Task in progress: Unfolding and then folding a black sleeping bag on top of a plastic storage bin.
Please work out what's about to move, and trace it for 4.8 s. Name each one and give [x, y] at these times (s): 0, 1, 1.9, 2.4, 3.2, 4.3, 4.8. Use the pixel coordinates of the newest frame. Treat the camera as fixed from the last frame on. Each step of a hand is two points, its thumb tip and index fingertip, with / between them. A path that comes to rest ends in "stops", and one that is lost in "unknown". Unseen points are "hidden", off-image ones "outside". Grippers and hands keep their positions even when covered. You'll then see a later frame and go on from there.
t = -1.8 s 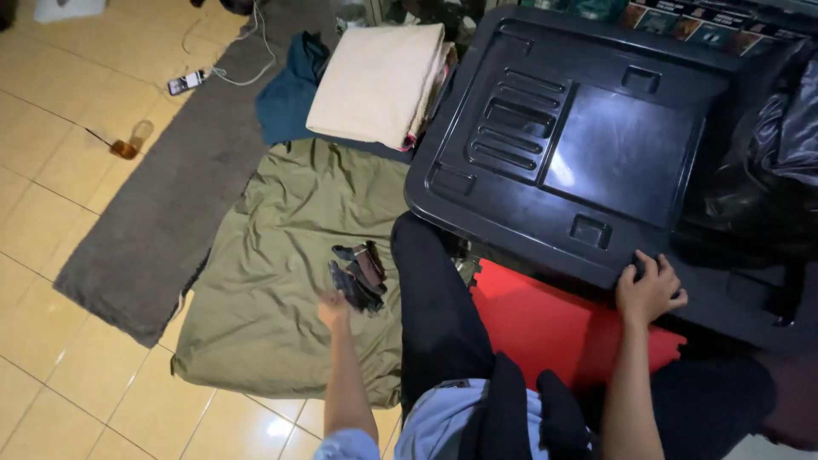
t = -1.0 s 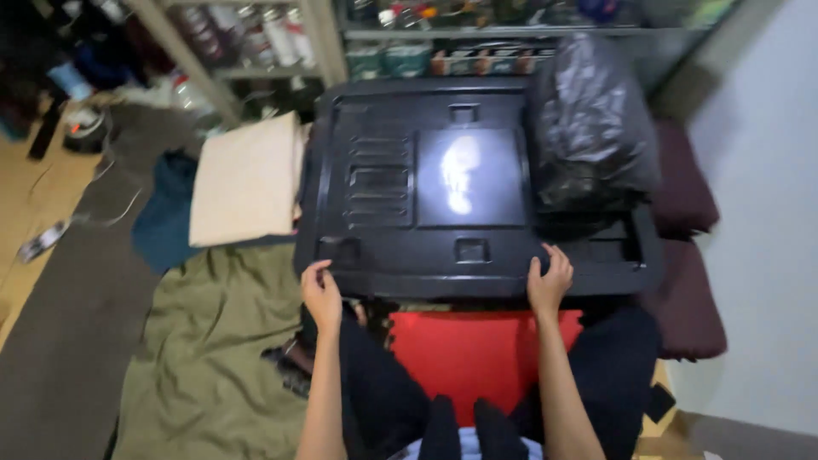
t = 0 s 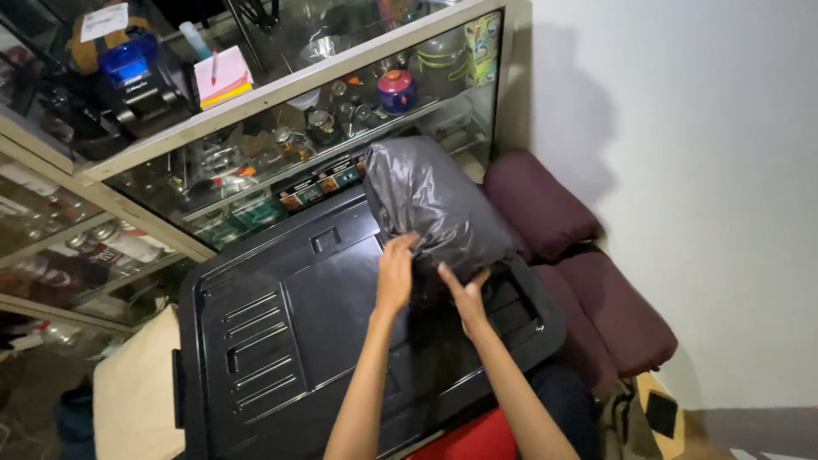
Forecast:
black sleeping bag: [435, 215] [420, 342] [362, 311] [337, 326] [317, 344] [377, 328] [367, 332]
left hand: [405, 249]/[417, 235] [316, 435]/[320, 384] [337, 420]/[331, 398] [226, 443]/[236, 429] [363, 411]/[355, 386] [249, 445]/[217, 456] [172, 434]/[163, 444]
right hand: [434, 264]/[479, 260] [465, 270]/[461, 263] [372, 347]/[390, 310] [347, 448]/[353, 376] [405, 428]/[384, 390] [539, 352]/[607, 338] [553, 322]/[578, 325]

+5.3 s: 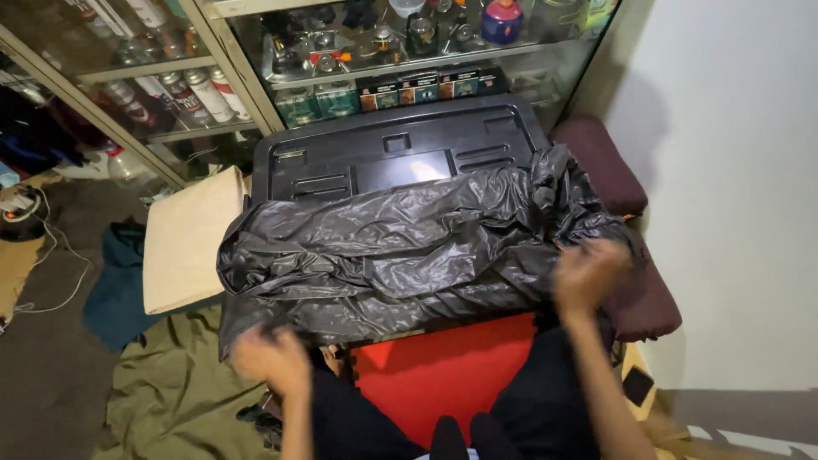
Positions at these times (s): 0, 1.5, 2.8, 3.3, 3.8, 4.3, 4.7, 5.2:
black sleeping bag: [422, 256] [419, 251] [431, 282] [430, 284] [428, 283] [432, 287] [438, 280] [437, 282]
left hand: [278, 335]/[258, 327] [273, 325]/[263, 315] [306, 355]/[307, 341] [292, 372]/[297, 358] [295, 397]/[307, 376] [280, 394]/[285, 389] [421, 313]/[418, 292] [254, 330]/[235, 347]
right hand: [578, 250]/[590, 245] [565, 263]/[564, 249] [504, 211]/[503, 205] [536, 258]/[538, 219] [558, 270]/[559, 250] [677, 346]/[649, 347] [449, 305]/[447, 286] [591, 261]/[601, 250]

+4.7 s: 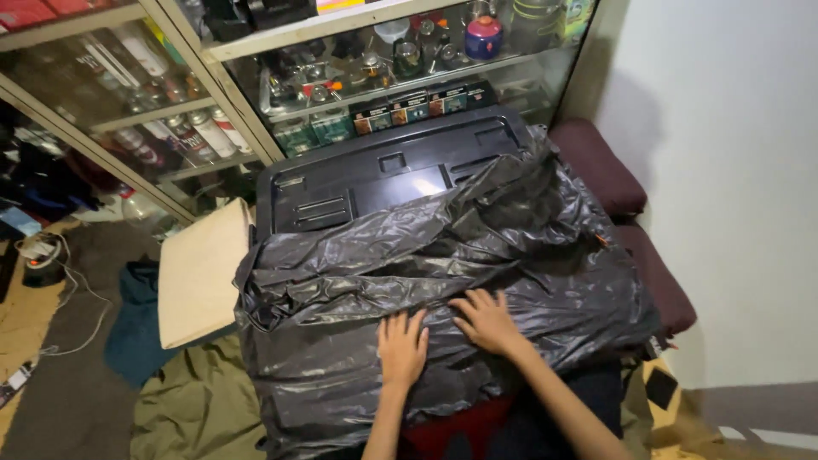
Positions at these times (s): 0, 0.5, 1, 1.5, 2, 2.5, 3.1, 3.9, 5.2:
black sleeping bag: [441, 296] [441, 298] [439, 325] [440, 336] [442, 308] [432, 289] [436, 278] [439, 260] [403, 207]
left hand: [426, 330]/[423, 309] [265, 360]/[249, 378] [260, 412]/[246, 408] [282, 365]/[243, 339] [240, 289]/[243, 280] [299, 289]/[292, 268] [283, 253]/[274, 242] [324, 275]/[318, 250] [275, 193]/[231, 181]
right hand: [454, 320]/[451, 302] [592, 264]/[601, 253] [609, 297]/[631, 302] [598, 266]/[594, 207] [594, 180]/[581, 162] [505, 328]/[492, 256] [569, 131]/[570, 109] [540, 212]/[551, 190] [501, 127]/[533, 100]

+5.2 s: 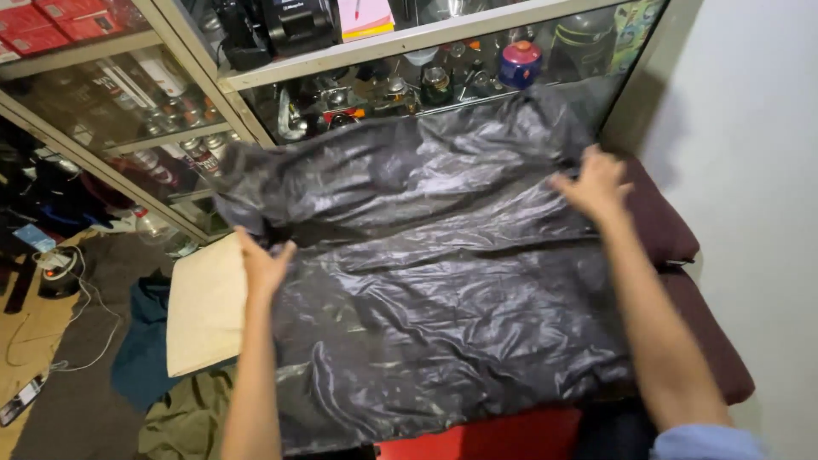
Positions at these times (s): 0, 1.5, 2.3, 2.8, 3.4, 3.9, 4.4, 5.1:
black sleeping bag: [435, 268] [441, 302] [435, 304] [436, 301] [438, 309] [430, 301] [436, 308] [460, 254]
left hand: [290, 245]/[241, 230] [367, 375]/[370, 363] [524, 428]/[499, 382] [487, 400]/[493, 368] [261, 340]/[232, 332] [339, 397]/[337, 382] [449, 336]/[447, 313] [545, 289]/[555, 267]
right hand: [554, 180]/[594, 150] [478, 345]/[467, 329] [598, 344]/[595, 337] [599, 350]/[591, 343] [603, 358]/[593, 352] [669, 368]/[688, 363] [621, 287]/[642, 264] [607, 264]/[633, 236]

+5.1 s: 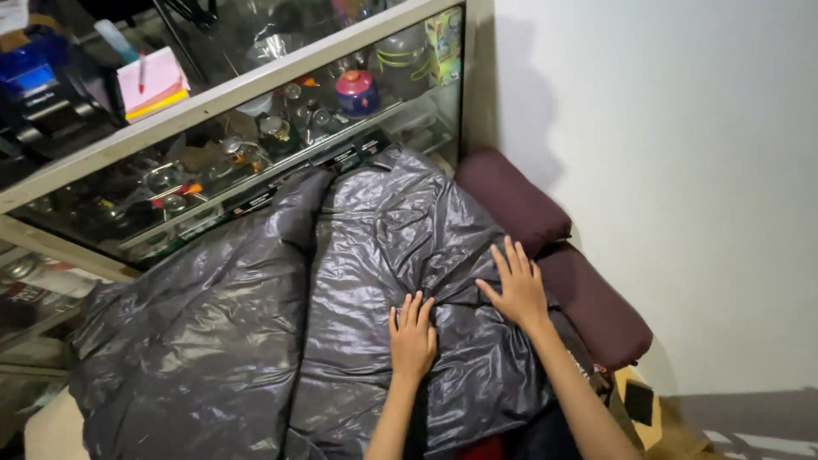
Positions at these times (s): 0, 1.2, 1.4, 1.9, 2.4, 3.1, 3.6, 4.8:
black sleeping bag: [332, 319] [348, 306] [352, 309] [319, 343] [304, 384] [268, 406] [278, 389] [266, 407]
left hand: [430, 325]/[433, 300] [457, 182]/[451, 165] [464, 214]/[470, 203] [371, 423]/[372, 403] [353, 451]/[358, 434] outside/[340, 445] [361, 455]/[344, 439] [366, 452]/[357, 445]
right hand: [478, 283]/[492, 247] [545, 265]/[556, 251] [519, 273]/[528, 268] [515, 281]/[514, 274] [568, 370]/[569, 375] [356, 443]/[354, 415] [369, 440]/[374, 433] outside

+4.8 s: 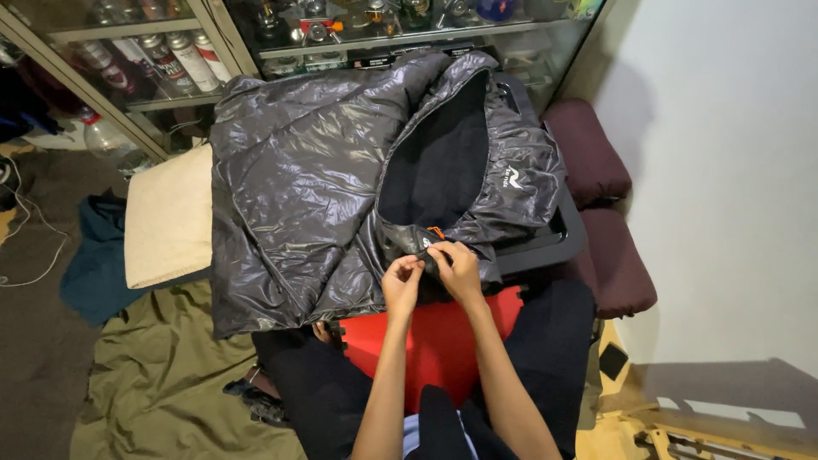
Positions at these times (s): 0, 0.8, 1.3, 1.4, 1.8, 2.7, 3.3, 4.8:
left hand: [424, 261]/[418, 256] [419, 263]/[419, 261] [411, 264]/[410, 256] [414, 265]/[410, 253] [427, 254]/[408, 243] [430, 254]/[433, 245] [437, 259]/[420, 250] [474, 268]/[478, 273]
right hand: [428, 247]/[430, 250] [473, 231]/[459, 229] [494, 225]/[486, 222] [499, 215]/[479, 211] [444, 237]/[466, 229] [451, 248]/[453, 252] [441, 252]/[444, 256] [586, 226]/[581, 232]

